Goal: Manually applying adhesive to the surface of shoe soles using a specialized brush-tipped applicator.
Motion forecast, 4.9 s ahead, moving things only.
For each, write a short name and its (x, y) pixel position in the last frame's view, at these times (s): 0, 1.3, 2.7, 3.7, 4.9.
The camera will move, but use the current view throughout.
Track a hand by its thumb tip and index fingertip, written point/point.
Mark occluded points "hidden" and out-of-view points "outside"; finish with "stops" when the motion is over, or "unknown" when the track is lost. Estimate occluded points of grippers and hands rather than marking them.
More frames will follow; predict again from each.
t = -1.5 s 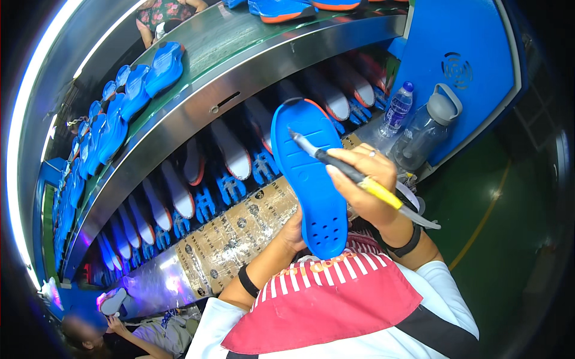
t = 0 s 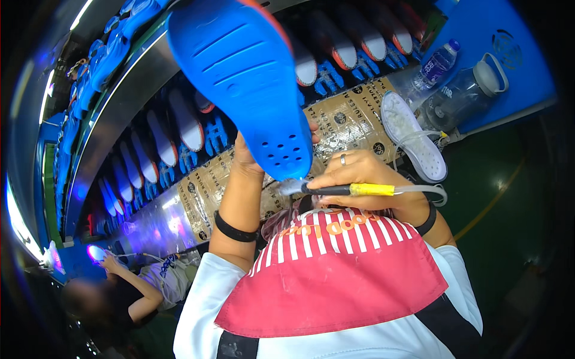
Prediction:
yellow and black glue brush applicator: (340, 189) (336, 191) (344, 131) (334, 137) (332, 206)
blue and orange shoe sole: (247, 85) (310, 151) (291, 132) (293, 103) (271, 98)
left hand: (238, 120)/(296, 104) (292, 135)/(294, 147) (252, 148)/(300, 135) (253, 135)/(289, 109) (230, 134)/(293, 103)
right hand: (325, 199)/(314, 182) (329, 197)/(318, 187) (325, 135)/(322, 118) (312, 138)/(307, 117) (316, 218)/(305, 198)

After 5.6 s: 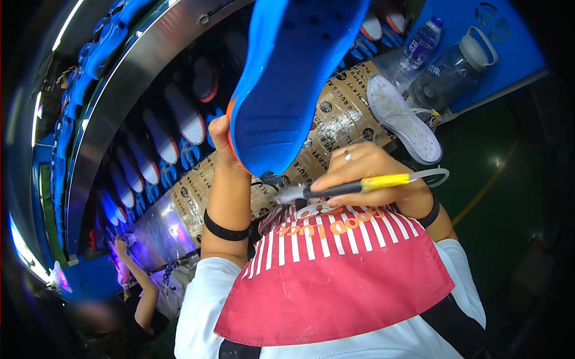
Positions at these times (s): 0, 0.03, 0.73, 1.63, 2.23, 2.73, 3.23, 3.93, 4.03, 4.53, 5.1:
yellow and black glue brush applicator: (346, 188) (345, 184) (336, 201) (354, 150) (406, 142) (398, 143) (407, 143) (400, 152) (397, 153) (405, 150) (402, 143)
blue and orange shoe sole: (287, 81) (291, 83) (318, 140) (320, 131) (334, 88) (377, 41) outside outside outside outside outside
left hand: (217, 115)/(263, 82) (222, 114)/(266, 85) (285, 106)/(308, 122) (280, 112)/(309, 122) (311, 91)/(334, 86) (359, 142)/(352, 72) outside outside outside outside outside
right hand: (328, 201)/(313, 186) (328, 198)/(316, 183) (322, 207)/(310, 199) (345, 155)/(343, 142) (390, 143)/(399, 126) (391, 137)/(401, 123) (403, 138)/(406, 127) (397, 146)/(398, 137) (393, 147)/(393, 137) (401, 144)/(400, 132) (403, 134)/(395, 124)

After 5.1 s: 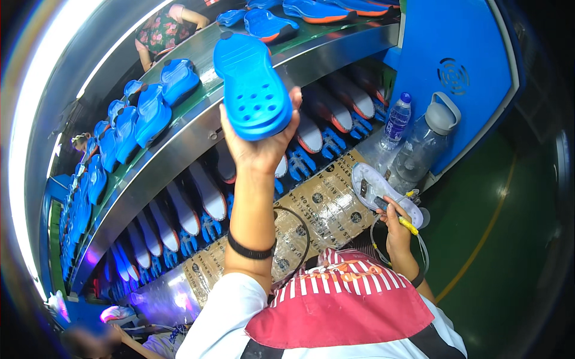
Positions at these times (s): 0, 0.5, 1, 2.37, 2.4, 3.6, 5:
yellow and black glue brush applicator: (390, 210) (407, 201) (359, 207) (347, 243) (349, 244) (353, 245) (374, 218)
blue and orange shoe sole: (251, 85) (289, 157) (336, 189) (291, 155) (293, 156) (335, 214) (316, 220)
left hand: (223, 104)/(260, 81) (282, 178)/(320, 168) (322, 213)/(345, 208) (279, 178)/(326, 177) (280, 178)/(323, 177) (325, 199)/(324, 213) (290, 220)/(325, 218)
right hand: (389, 203)/(383, 196) (398, 201)/(394, 191) (349, 206)/(349, 190) (343, 252)/(337, 236) (343, 254)/(337, 239) (343, 255)/(335, 245) (365, 221)/(363, 210)

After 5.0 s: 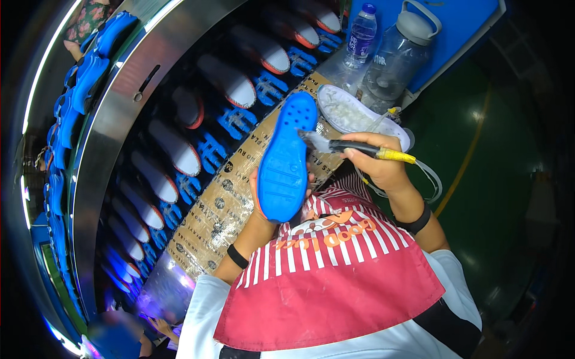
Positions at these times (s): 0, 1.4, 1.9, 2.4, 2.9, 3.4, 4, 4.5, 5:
yellow and black glue brush applicator: (358, 147) (300, 185) (325, 177) (323, 190) (322, 203) (332, 207) (325, 215) (331, 186) (359, 144)
blue and orange shoe sole: (287, 157) (271, 106) (246, 98) (253, 94) (251, 96) (315, 116) (309, 160) (300, 157) (295, 147)
left hand: (256, 162)/(298, 153) (238, 136)/(281, 103) (216, 132)/(258, 87) (208, 132)/(257, 83) (201, 136)/(256, 80) (237, 117)/(282, 104) (284, 125)/(304, 137) (269, 135)/(292, 140) (263, 136)/(288, 135)
right hand: (347, 152)/(342, 138) (289, 183)/(281, 164) (307, 191)/(299, 171) (310, 199)/(301, 177) (311, 216)/(300, 198) (316, 219)/(303, 207) (315, 221)/(305, 213) (319, 198)/(314, 184) (343, 148)/(346, 133)

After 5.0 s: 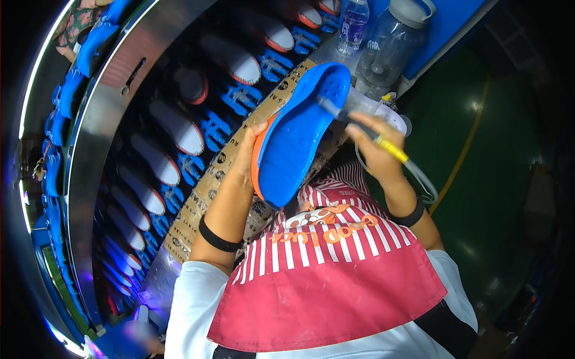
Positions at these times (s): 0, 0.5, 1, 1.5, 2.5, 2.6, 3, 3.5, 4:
yellow and black glue brush applicator: (364, 130) (383, 138) (381, 133) (381, 132) (379, 141) (379, 142) (386, 152) (394, 164) (379, 163)
blue and orange shoe sole: (296, 135) (219, 25) outside stops
blue and orange shoe sole: (123, 5) (123, 5) (123, 5) (85, 56) (126, 4) (126, 4) (126, 4) outside (132, 28)
blue and orange shoe sole: hidden (72, 92) (72, 92) (72, 92) (68, 84) (68, 86) (66, 74) (74, 74) (74, 74)
left hand: (263, 121)/(289, 122) (158, 36)/outside outside (128, 17)/(117, 18) (79, 97)/(74, 91) (79, 99)/(74, 93) (97, 62)/(87, 45) (118, 6)/(113, 7) (81, 105)/(110, 80)
right hand: (347, 134)/(350, 119) (372, 141)/(372, 126) (371, 134)/(368, 122) (367, 131)/(364, 120) (367, 142)/(363, 131) (369, 143)/(365, 133) (376, 153)/(373, 142) (381, 164)/(379, 152) (368, 164)/(364, 153)

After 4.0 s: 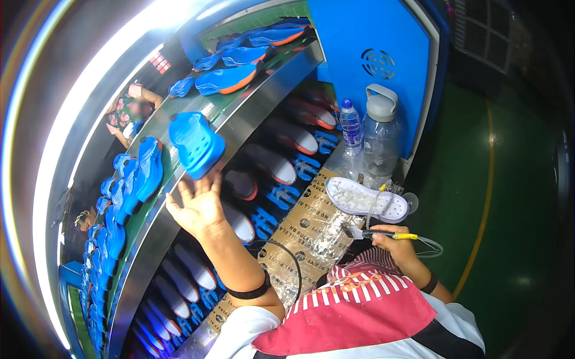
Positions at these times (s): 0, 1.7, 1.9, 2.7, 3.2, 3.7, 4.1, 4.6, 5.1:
yellow and black glue brush applicator: (383, 234) (341, 196) (325, 239) (325, 267) (325, 270) (328, 271) (326, 276) (333, 279) (336, 267)
blue and orange shoe sole: (195, 142) (315, 213) (305, 214) (275, 213) (260, 215) (252, 208) (314, 214) (317, 243) (310, 247)
left hand: (162, 191)/(180, 178) (291, 223)/(330, 215) (293, 227)/(319, 218) (261, 227)/(299, 209) (252, 232)/(282, 207) (236, 226)/(282, 205) (285, 212)/(307, 215) (317, 227)/(323, 237) (306, 234)/(311, 245)
right hand: (374, 237)/(371, 229) (331, 207)/(327, 194) (316, 237)/(308, 225) (318, 271)/(308, 257) (316, 280)/(307, 265) (319, 284)/(308, 272) (321, 286)/(311, 278) (327, 289)/(317, 282) (329, 277)/(320, 270)

